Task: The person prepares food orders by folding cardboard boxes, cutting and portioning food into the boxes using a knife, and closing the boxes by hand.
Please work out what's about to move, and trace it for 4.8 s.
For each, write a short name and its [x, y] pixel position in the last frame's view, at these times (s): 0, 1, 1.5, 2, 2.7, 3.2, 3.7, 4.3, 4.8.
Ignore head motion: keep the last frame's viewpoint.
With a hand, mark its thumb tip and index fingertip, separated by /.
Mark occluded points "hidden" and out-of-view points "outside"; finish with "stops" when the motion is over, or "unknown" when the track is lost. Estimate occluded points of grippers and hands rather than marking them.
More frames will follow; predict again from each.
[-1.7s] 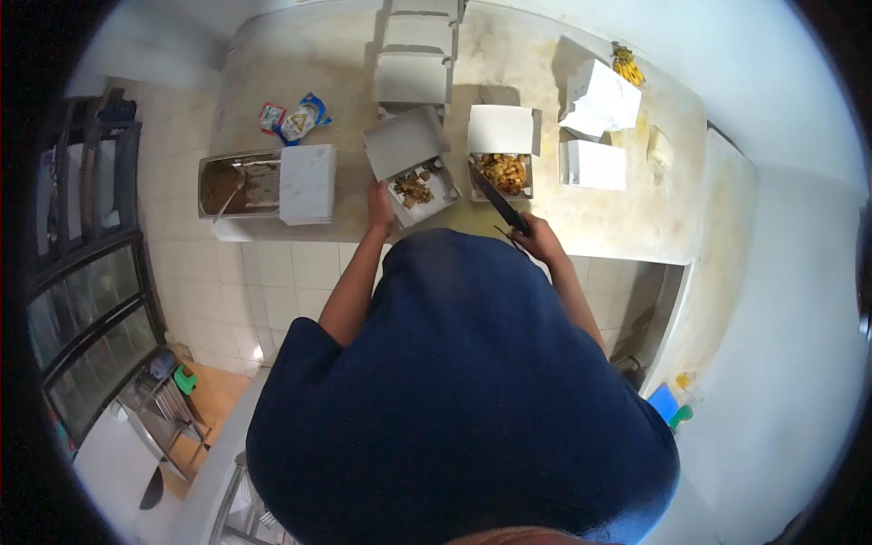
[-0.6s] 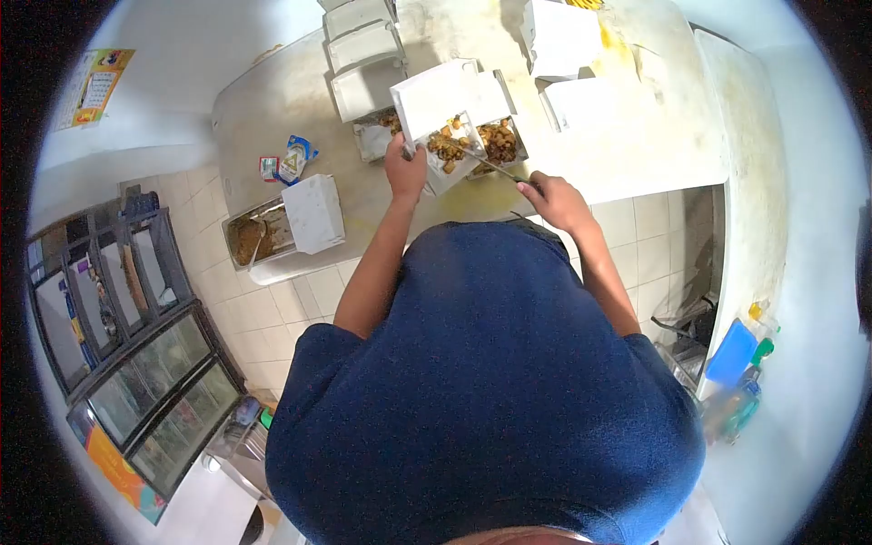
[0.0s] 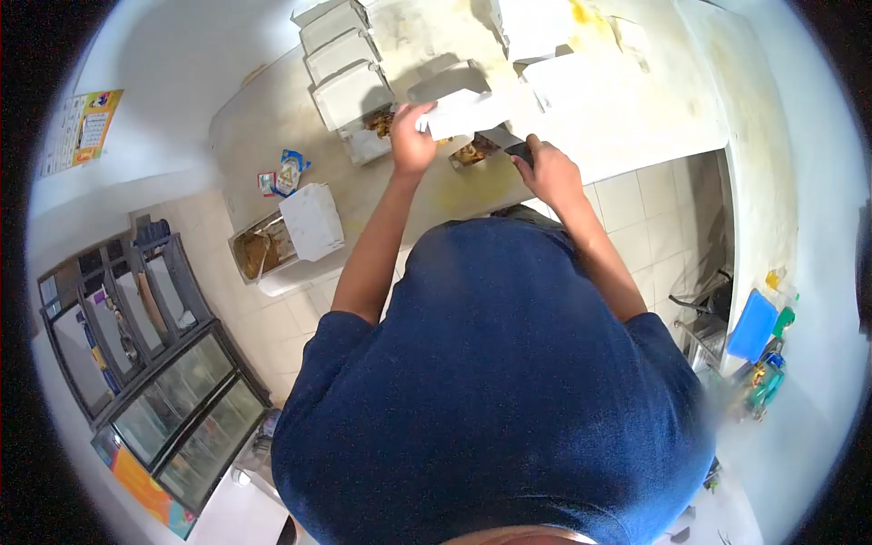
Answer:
black-handled kitchen knife: [512, 144] [519, 141] [527, 146] [545, 146] [551, 155] [547, 153] [545, 152] [517, 135] [507, 125]
white cardboard food box: [454, 112] [464, 105] [482, 104] [493, 109] [499, 112] [498, 114] [493, 110] [495, 99] [490, 91]
left hand: [433, 121]/[433, 105] [433, 108]/[435, 93] [448, 99]/[457, 82] [460, 96]/[470, 80] [462, 93]/[472, 79] [460, 94]/[471, 78] [457, 92]/[468, 78] [450, 82]/[466, 68] [449, 75]/[462, 58]
right hand: [515, 159]/[532, 150] [529, 156]/[546, 158] [526, 150]/[542, 155] [533, 144]/[547, 161] [555, 156]/[560, 169] [548, 151]/[556, 167] [546, 149]/[552, 164] [530, 151]/[542, 166] [522, 138]/[542, 146]

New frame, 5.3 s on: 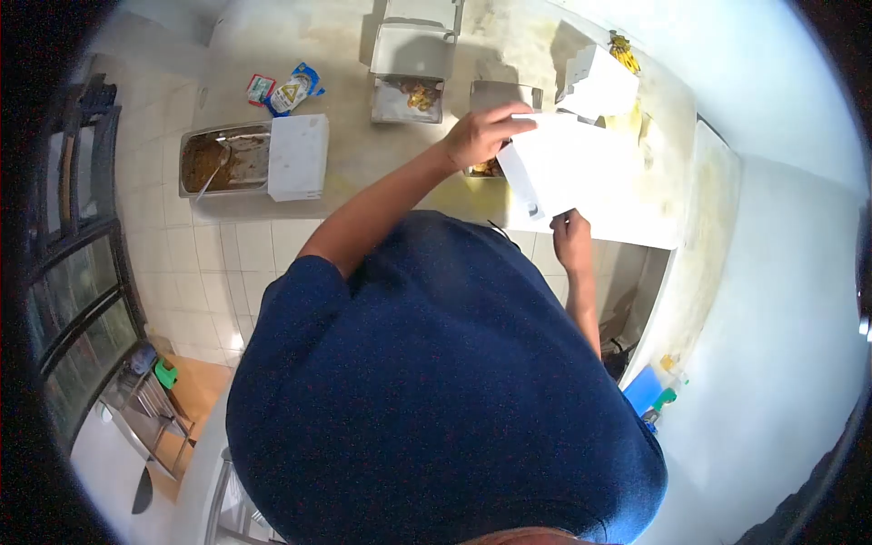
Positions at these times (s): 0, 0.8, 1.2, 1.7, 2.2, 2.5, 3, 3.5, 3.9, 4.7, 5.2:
black-handled kitchen knife: [567, 218] [514, 235] [512, 233] [527, 216] [543, 220] [551, 222] [537, 179] [542, 172] [528, 150] [565, 160] [580, 165]
white cardboard food box: [545, 166] [537, 185] [539, 178] [536, 159] [537, 185] [546, 173] [481, 90] [504, 109] [516, 99] [538, 112] [556, 118]
left hand: [514, 136]/[534, 126] [514, 166]/[531, 157] [507, 154]/[528, 143] [496, 137]/[510, 124] [509, 169]/[527, 159] [515, 149]/[528, 140] [458, 104]/[453, 99] [459, 112]/[463, 95] [479, 99]/[480, 85] [510, 102]/[522, 90] [533, 103]/[540, 90]
right hand: [560, 215]/[559, 217] [518, 228]/[515, 220] [518, 215]/[514, 211] [529, 208]/[524, 212] [531, 199]/[534, 190] [542, 219]/[546, 215] [553, 207]/[551, 211] [554, 184]/[560, 196] [543, 171]/[550, 190] [573, 171]/[585, 180] [585, 174]/[594, 180]

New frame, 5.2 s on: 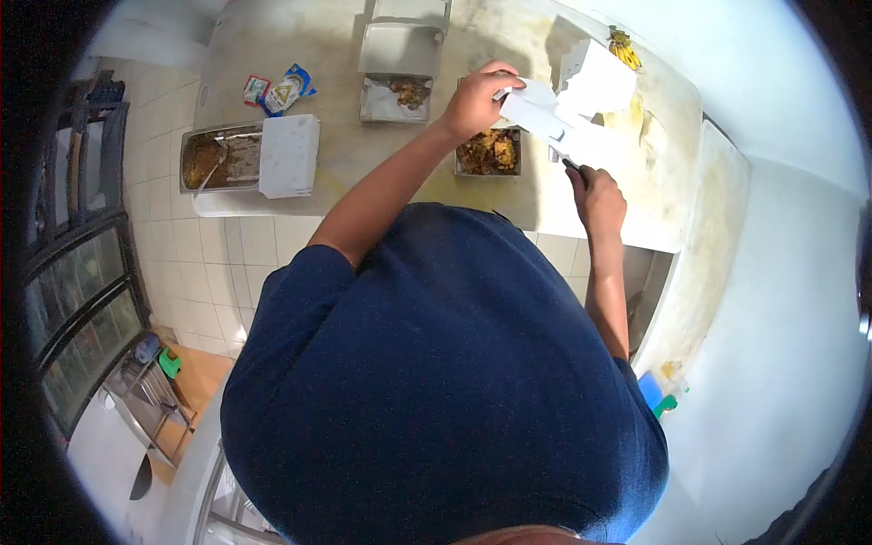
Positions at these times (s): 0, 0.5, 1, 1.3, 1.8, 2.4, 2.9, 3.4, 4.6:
black-handled kitchen knife: [567, 162] [557, 165] [578, 194] [536, 229] [521, 237] [527, 224] [533, 222] [448, 93] [471, 36]
white cardboard food box: [540, 113] [552, 131] [561, 139] [535, 162] [527, 177] [543, 168] [537, 155] [343, 67] [393, 81]
left hand: [515, 98]/[521, 84] [519, 112]/[532, 100] [526, 112]/[546, 105] [523, 153]/[533, 145] [510, 161]/[525, 155] [513, 144]/[534, 141] [499, 132]/[517, 124] [316, 104]/[305, 94] [371, 99]/[365, 88]
right hand: [571, 172]/[582, 178] [564, 177]/[575, 179] [570, 191]/[573, 190] [534, 214]/[525, 220] [519, 219]/[507, 229] [531, 204]/[512, 208] [540, 201]/[523, 212] [460, 125]/[463, 111] [472, 64]/[475, 81]

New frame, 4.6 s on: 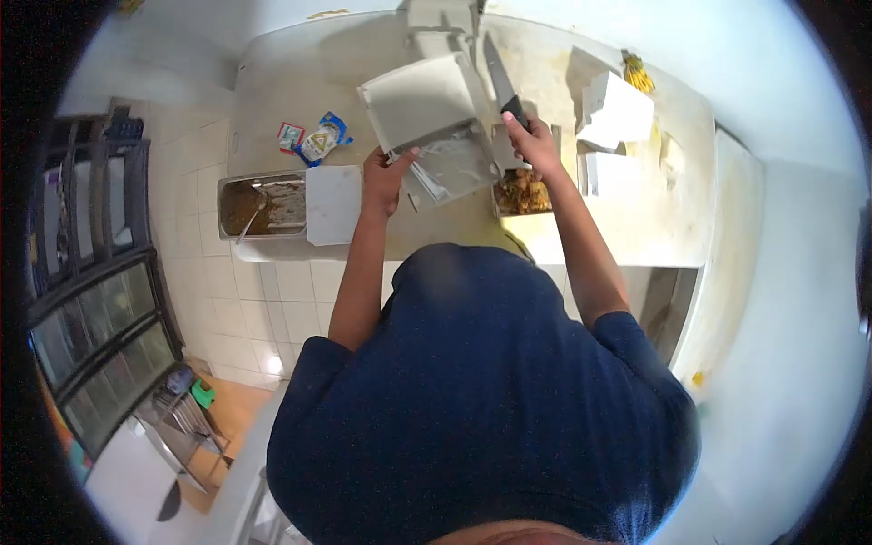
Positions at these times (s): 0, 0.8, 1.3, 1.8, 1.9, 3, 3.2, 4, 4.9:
black-handled kitchen knife: [504, 87] [569, 192] [559, 221] [580, 238] [584, 244] [658, 205] [648, 203] [528, 212] [539, 215]
white cardboard food box: [433, 134] [523, 232] [514, 250] [536, 275] [540, 275] [627, 176] stops
white cardboard food box: [334, 203] [334, 203] [334, 203] [334, 203] [334, 203] [334, 203] [334, 195] [460, 201] [490, 228]
white cardboard food box: hidden hidden hidden hidden hidden hidden hidden [337, 213] [337, 194]
left hand: [416, 153]/[408, 142] [470, 219]/[479, 199] [469, 246]/[475, 215] [505, 275]/[515, 261] [507, 274]/[518, 260] [390, 228]/[342, 215] [360, 221]/[306, 194] [455, 241]/[451, 188] [363, 218]/[317, 185]
right hand: [508, 116]/[511, 131] [554, 247]/[563, 237] [546, 271]/[552, 260] [563, 288]/[557, 268] [569, 289]/[561, 273] [627, 206]/[632, 215] [614, 210]/[626, 211] [502, 247]/[503, 241] [504, 248]/[518, 254]

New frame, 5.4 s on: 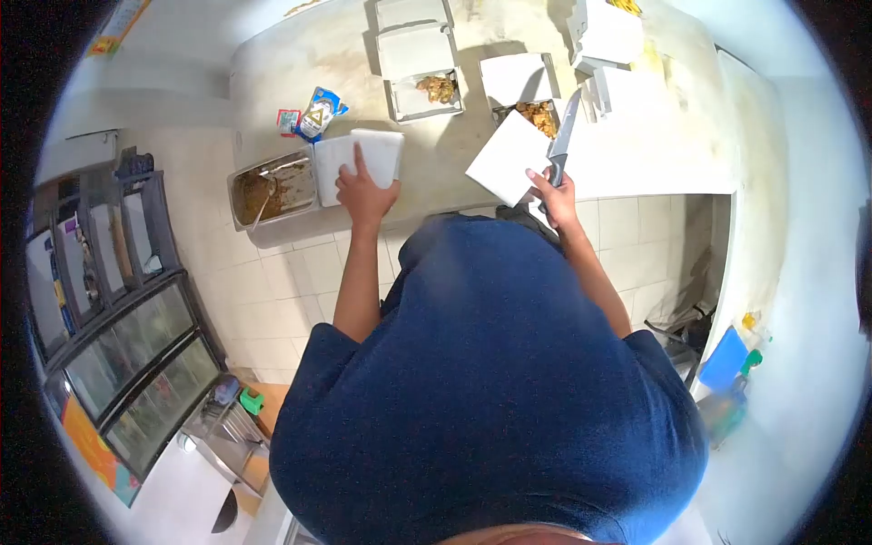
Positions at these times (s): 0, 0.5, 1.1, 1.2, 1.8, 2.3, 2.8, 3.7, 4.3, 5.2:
black-handled kitchen knife: [563, 138] [612, 141] [666, 142] [680, 137] [597, 134] [583, 114] [581, 115] [600, 144] [584, 140] [522, 149]
white cardboard food box: [511, 158] [557, 147] [630, 111] [643, 101] [638, 90] stops
white cardboard food box: [376, 158] [422, 167] [422, 167] [422, 167] [466, 160] [452, 152] [468, 145] stops
white cardboard food box: [334, 170] [338, 165] [368, 155] [371, 155] [373, 148] [373, 148] [373, 148] [398, 170] [383, 158] [394, 153]
left hand: [394, 182]/[354, 143] [378, 174]/[343, 159] [426, 170]/[393, 147] [439, 178]/[402, 147] [455, 171]/[449, 135] [415, 117]/[430, 100] [473, 85]/[470, 65] [382, 194]/[378, 156] [331, 138]/[324, 139] [382, 195]/[376, 184]
right hand: [531, 173]/[547, 180] [574, 162]/[588, 171] [636, 134]/[639, 146] [652, 123]/[652, 131] [574, 161]/[585, 166] [566, 146]/[574, 145] [565, 150]/[570, 147] [577, 176]/[583, 169] [566, 175]/[575, 181] [490, 180]/[499, 187]

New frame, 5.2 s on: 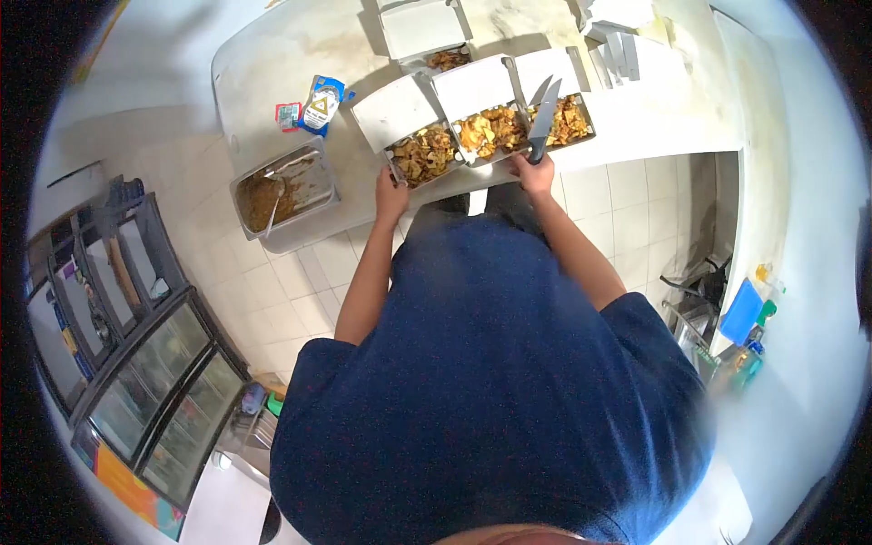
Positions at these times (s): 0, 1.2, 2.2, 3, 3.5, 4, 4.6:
black-handled kitchen knife: [544, 120] [612, 149] [514, 88] [539, 127] [551, 128] [541, 135] [563, 150]
paper-lined white cardboard food box: [429, 48] [415, 56] [382, 59] [478, 112] [493, 103] [523, 113] [546, 135]
left hand: [403, 179]/[394, 169] [384, 68]/[386, 66] [375, 92]/[372, 81] [436, 122]/[437, 116] [448, 119]/[449, 109] [479, 121]/[481, 100] [504, 136]/[513, 115]
right hand: [514, 153]/[524, 159] [588, 174]/[594, 182] [528, 134]/[535, 140] [566, 144]/[562, 131] [579, 152]/[575, 137] [552, 152]/[551, 140] [571, 154]/[571, 154]

